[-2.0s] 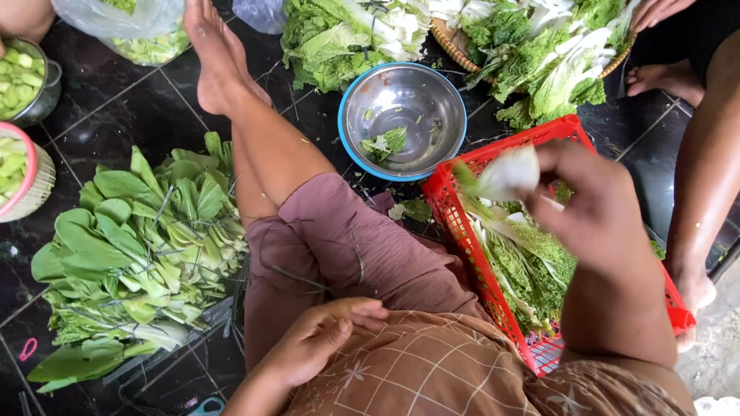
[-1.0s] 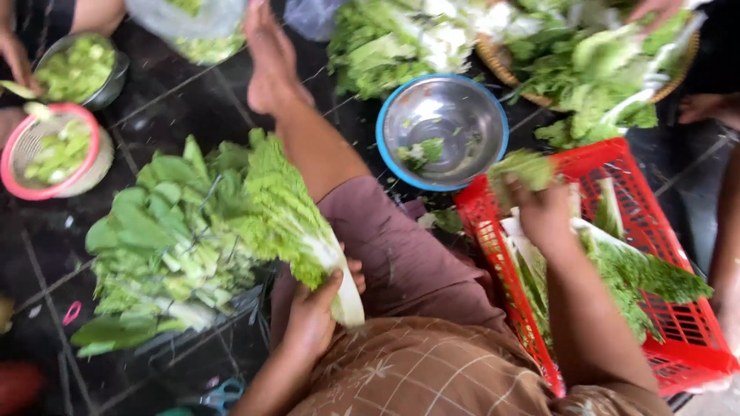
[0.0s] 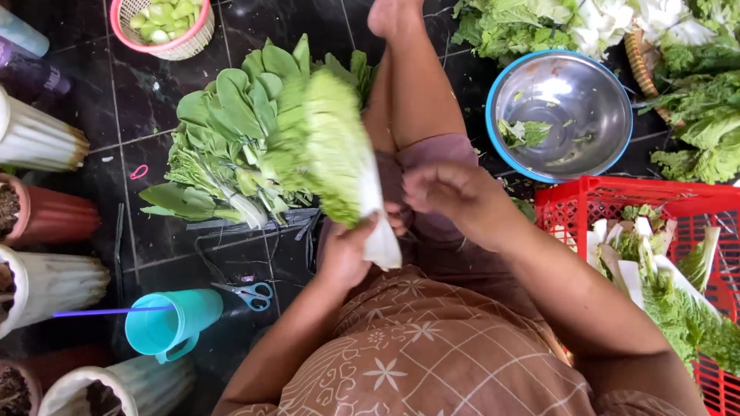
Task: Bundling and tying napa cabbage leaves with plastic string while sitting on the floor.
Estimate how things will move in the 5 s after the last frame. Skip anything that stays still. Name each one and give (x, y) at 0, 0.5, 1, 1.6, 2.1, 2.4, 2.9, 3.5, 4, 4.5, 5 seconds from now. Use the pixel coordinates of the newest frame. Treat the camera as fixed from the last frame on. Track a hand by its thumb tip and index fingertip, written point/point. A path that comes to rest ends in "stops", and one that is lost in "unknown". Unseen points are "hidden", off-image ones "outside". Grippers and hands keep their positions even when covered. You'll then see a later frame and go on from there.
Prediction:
pale green napa cabbage leaf bunch: (339, 164) (264, 174) (281, 173) (324, 162) (360, 185) (338, 176) (423, 200) (429, 210) (431, 211) (429, 214) (418, 216)
thin grey plastic string: hidden (394, 216) (429, 114) (412, 186) (402, 217) (396, 233) (397, 231) (399, 227) (388, 228) (392, 241) (383, 239)
left hand: (379, 215)/(387, 199) (306, 202)/(324, 189) (321, 207)/(340, 196) (365, 221)/(366, 195) (387, 224)/(396, 229) (373, 212)/(378, 209) (406, 250)/(398, 244) (400, 243)/(400, 223) (398, 232)/(400, 237) (395, 237)/(396, 239) (375, 226)/(386, 224)
right hand: (415, 192)/(400, 182) (408, 233)/(415, 230) (442, 123)/(438, 117) (400, 148)/(392, 152) (379, 236)/(382, 223) (409, 243)/(402, 224) (415, 262)/(395, 257) (403, 228)/(384, 219) (388, 204)/(362, 183) (381, 218)/(379, 220) (392, 219)/(392, 218)

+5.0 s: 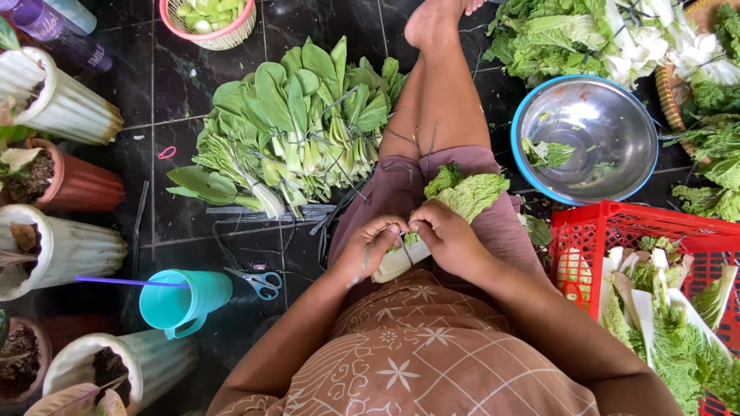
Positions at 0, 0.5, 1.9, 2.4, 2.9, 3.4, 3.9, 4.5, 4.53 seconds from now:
pale green napa cabbage leaf bunch: (439, 222) (436, 223) (426, 212) (426, 213) (418, 214) stops
thin grey plastic string: (402, 240) (393, 234) (391, 242) (389, 241) (401, 245) (401, 255) (407, 247) (412, 256) (412, 256)
left hand: (397, 227)/(408, 226) (401, 226)/(403, 228) (389, 228)/(395, 230) (386, 224)/(393, 228) (371, 227)/(379, 235) (396, 243)/(398, 248) (413, 250)/(405, 221) (404, 261)/(407, 258) (404, 260)/(406, 256)
right hand: (414, 223)/(413, 221) (402, 253)/(405, 254) (404, 243)/(403, 240) (404, 242)/(405, 243) (433, 242)/(431, 244) (423, 251)/(421, 251) (407, 251)/(408, 248) (420, 246)/(423, 243) (420, 247)/(423, 244)

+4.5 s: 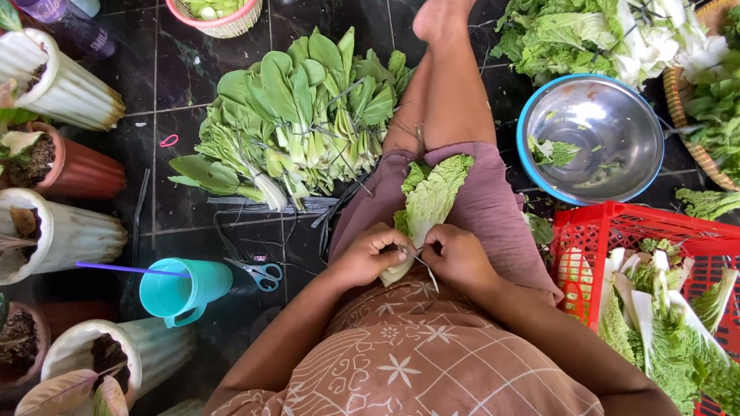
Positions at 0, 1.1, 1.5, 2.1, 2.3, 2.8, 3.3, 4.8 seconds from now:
pale green napa cabbage leaf bunch: (424, 213) (421, 210) (419, 212) (422, 210) (422, 210) (420, 211) (421, 210) (213, 125)
thin grey plastic string: (415, 252) (401, 244) (402, 245) (403, 247) (403, 246) (404, 246) (402, 247) hidden
left hand: (407, 256)/(409, 252) (404, 237)/(405, 242) (403, 241)/(403, 245) (395, 251)/(396, 225) (391, 241)/(394, 222) (400, 247)/(403, 241) (389, 245)/(385, 239) (239, 188)/(221, 168)
right hand: (423, 243)/(426, 240) (411, 251)/(407, 242) (410, 247)/(411, 248) (409, 247)/(411, 246) (411, 242)/(416, 247) (408, 246)/(416, 249) (410, 246)/(413, 250) (451, 218)/(449, 207)

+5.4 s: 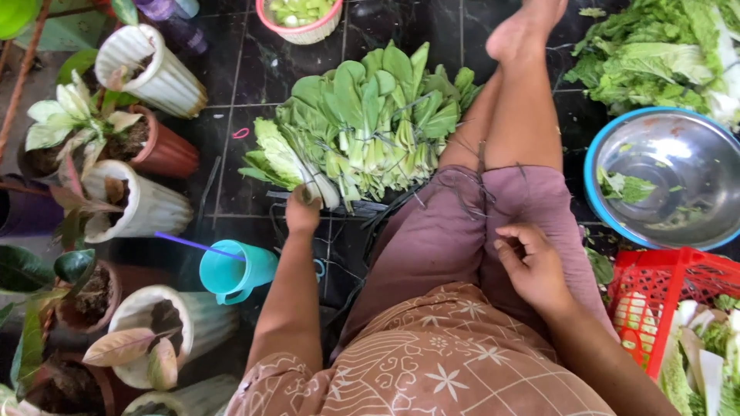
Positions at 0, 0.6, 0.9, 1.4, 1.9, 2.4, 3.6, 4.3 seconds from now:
left hand: (321, 198)/(305, 185) (333, 175)/(327, 162) (458, 220)/(459, 210) (485, 261)/(488, 248) (482, 259)/(484, 249) (486, 252)/(487, 247) (427, 249)/(430, 214) (436, 255)/(443, 221)
right hand: (499, 244)/(498, 231) outside (717, 319)/(727, 313) (612, 262)/(611, 253) (528, 212)/(537, 192) (523, 241)/(522, 243) outside outside

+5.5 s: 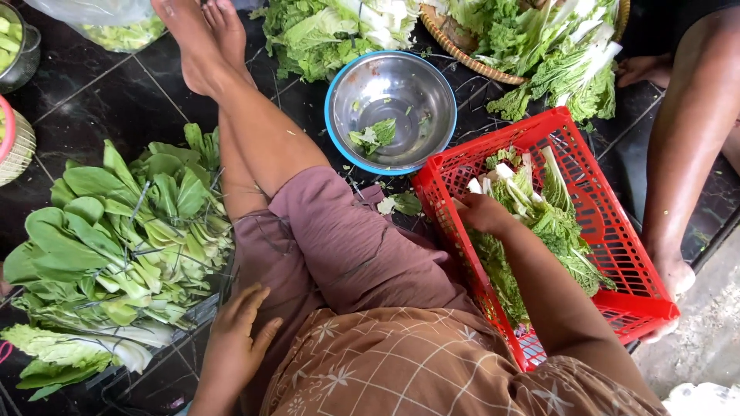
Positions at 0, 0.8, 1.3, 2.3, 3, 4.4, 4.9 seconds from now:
darker green napa cabbage leaf bunch: hidden (512, 220) (300, 261) (316, 257) (311, 256) (338, 255) (334, 256)
left hand: (278, 321)/(267, 289) (277, 331)/(270, 297) (280, 286)/(319, 270) (326, 298)/(332, 293) (324, 297)/(328, 280) (346, 286)/(341, 293) (296, 318)/(287, 330)
right hand: (451, 203)/(459, 207) (496, 186)/(484, 183) (309, 331)/(301, 343) (527, 173)/(530, 183) (568, 119)/(569, 119) (363, 261)/(362, 261) (364, 263)/(363, 257)

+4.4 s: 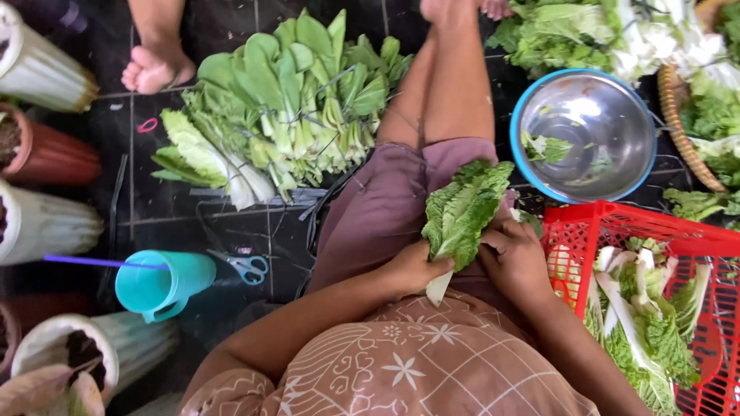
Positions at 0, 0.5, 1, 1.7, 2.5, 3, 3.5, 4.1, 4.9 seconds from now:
darker green napa cabbage leaf bunch: (460, 225) (456, 224) (456, 224) (460, 229) (457, 225) (454, 222) (451, 222) (443, 221) (440, 219)
thin grey plastic string: hidden hidden (374, 230) (459, 257) (433, 246) (427, 239) (439, 246) (444, 243) (438, 246)
left hand: (460, 255)/(440, 258) (417, 251)/(395, 256) (379, 235)/(378, 231) (458, 248)/(459, 243) (445, 242)/(453, 245) (440, 229)/(441, 226) (437, 241)/(437, 232) (440, 259)/(445, 248) (435, 257)/(440, 254)
right hand: (482, 245)/(483, 244) (481, 247)/(484, 242) (486, 255)/(490, 250) (472, 268)/(463, 263) (451, 245)/(443, 228) (444, 253)/(441, 250) (445, 254)/(445, 247) (446, 247)/(445, 239) (436, 249)/(434, 244)

